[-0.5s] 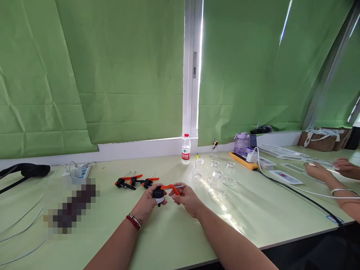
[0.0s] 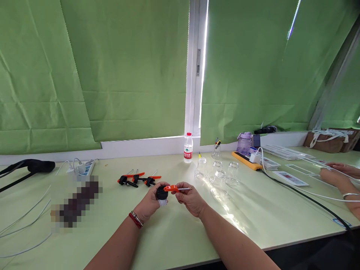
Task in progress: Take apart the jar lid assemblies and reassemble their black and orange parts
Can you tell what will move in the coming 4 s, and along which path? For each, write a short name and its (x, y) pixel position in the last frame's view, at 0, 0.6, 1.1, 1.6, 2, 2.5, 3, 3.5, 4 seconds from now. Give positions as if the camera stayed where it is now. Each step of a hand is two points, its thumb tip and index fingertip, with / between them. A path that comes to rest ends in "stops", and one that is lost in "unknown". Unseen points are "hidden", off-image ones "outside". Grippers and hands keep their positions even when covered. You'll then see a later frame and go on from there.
black lid assembly with metal rod: (161, 194) (164, 198) (151, 186) (155, 188) (162, 194) (171, 201) (171, 201) (166, 197) (167, 202)
orange plastic lever: (172, 188) (168, 194) (157, 179) (161, 183) (169, 189) (177, 196) (172, 196) hidden hidden
thin metal pin: (161, 199) (161, 199) (161, 199) (161, 206) (167, 198) (176, 188) hidden hidden hidden
left hand: (168, 202)/(169, 186) (169, 197)/(173, 191) (150, 178)/(154, 179) (156, 181)/(159, 181) (163, 184)/(167, 185) (172, 191)/(175, 194) (173, 190)/(173, 197) (168, 186)/(170, 192) (174, 201)/(177, 196)
right hand: (176, 194)/(176, 188) (173, 200)/(176, 195) (168, 206)/(159, 196) (164, 223)/(163, 226) (162, 224)/(161, 226) (177, 183)/(177, 180) (174, 190)/(173, 184) (168, 205)/(163, 195) (171, 203)/(161, 199)

